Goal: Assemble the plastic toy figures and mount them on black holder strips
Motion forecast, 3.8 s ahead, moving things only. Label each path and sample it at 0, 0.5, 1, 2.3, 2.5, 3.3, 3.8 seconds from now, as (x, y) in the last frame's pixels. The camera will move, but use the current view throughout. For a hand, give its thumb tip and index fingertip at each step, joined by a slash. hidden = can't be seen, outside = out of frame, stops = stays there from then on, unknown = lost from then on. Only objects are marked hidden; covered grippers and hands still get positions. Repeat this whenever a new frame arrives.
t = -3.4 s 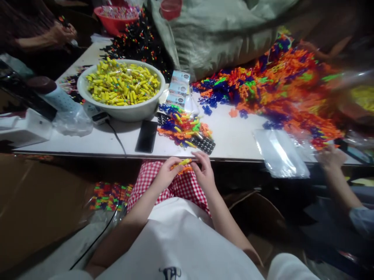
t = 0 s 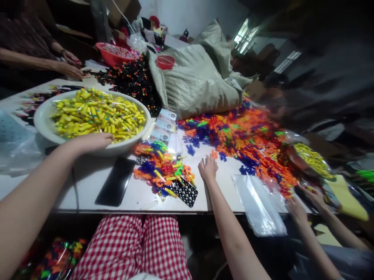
blue plastic toy figure: (191, 150) (195, 156) hidden (119, 252) (114, 260) (119, 269) (119, 254)
yellow plastic peg: hidden hidden (119, 174) (167, 241) (154, 254) (144, 254) (163, 244)
right hand: (202, 162)/(205, 156) (196, 162)/(196, 158) unknown

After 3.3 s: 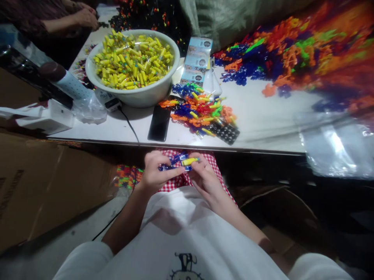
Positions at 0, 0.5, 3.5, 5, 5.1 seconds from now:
yellow plastic peg: (190, 161) (205, 157) hidden hidden hidden
left hand: (179, 168)/(181, 170) (172, 159)/(168, 151) unknown
right hand: (191, 163)/(192, 157) (203, 159)/(205, 154) (278, 53)/(275, 54) (198, 164)/(200, 157) (196, 165)/(198, 159)

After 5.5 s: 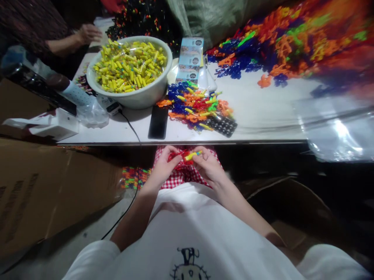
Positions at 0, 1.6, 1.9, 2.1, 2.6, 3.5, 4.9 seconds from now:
red plastic toy figure: (180, 157) hidden (202, 72) stops
yellow plastic peg: (192, 156) (209, 101) hidden hidden hidden hidden hidden
orange plastic toy figure: (265, 81) (265, 81) (265, 81) (265, 81) (257, 95) (196, 138) (197, 154)
yellow plastic peg: hidden hidden hidden hidden hidden (190, 146) (207, 153)
left hand: (181, 156)/(178, 154) (163, 85)/(162, 84) (148, 78)/(143, 74) (150, 87)/(144, 78) unknown
right hand: (193, 157)/(195, 151) (211, 103)/(214, 98) (244, 88)/(252, 78) (249, 94)/(255, 85) (250, 100)/(250, 96) (209, 143)/(210, 132) (209, 147)/(211, 147)

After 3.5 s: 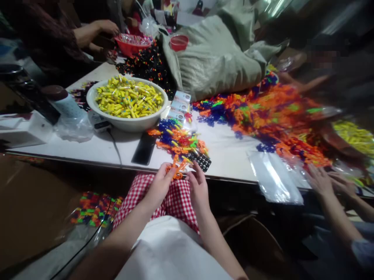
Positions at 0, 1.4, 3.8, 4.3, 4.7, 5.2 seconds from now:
orange plastic toy figure: (178, 169) (178, 185) hidden hidden hidden hidden
yellow plastic peg: (174, 176) (187, 185) hidden hidden hidden hidden
blue plastic toy figure: hidden hidden (225, 152) (201, 169) (181, 177) (175, 174)
yellow plastic peg: hidden hidden hidden hidden (190, 180) (203, 176)
left hand: (175, 166)/(176, 169) (180, 184)/(180, 178) (148, 114)/(143, 118) (191, 173)/(188, 150) (188, 179)/(187, 174) (179, 174)/(172, 167)
right hand: (190, 175)/(191, 165) (190, 179)/(191, 180) (221, 159)/(220, 157) (211, 176)/(211, 172) (193, 180)/(188, 172) (202, 177)/(203, 173)

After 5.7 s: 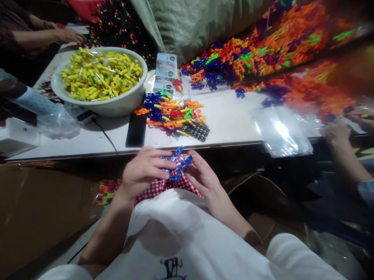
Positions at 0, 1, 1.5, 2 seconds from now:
blue plastic toy figure: (179, 163) (179, 170) (173, 152) (171, 160)
yellow plastic peg: (196, 151) (188, 163) (185, 149) (176, 154)
left hand: (163, 179)/(169, 180) (162, 180)/(168, 183) (159, 159)/(172, 151) (157, 162)/(170, 154)
right hand: (189, 155)/(184, 155) (189, 164)/(189, 157) (183, 154)/(182, 143) (179, 148)/(178, 151)

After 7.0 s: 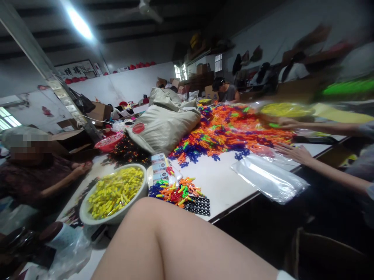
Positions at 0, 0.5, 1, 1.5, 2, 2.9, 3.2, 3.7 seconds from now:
orange plastic toy figure: hidden hidden hidden hidden hidden (170, 231) (168, 245) (168, 259)
yellow plastic peg: hidden hidden hidden hidden hidden (179, 229) (186, 225) (179, 249)

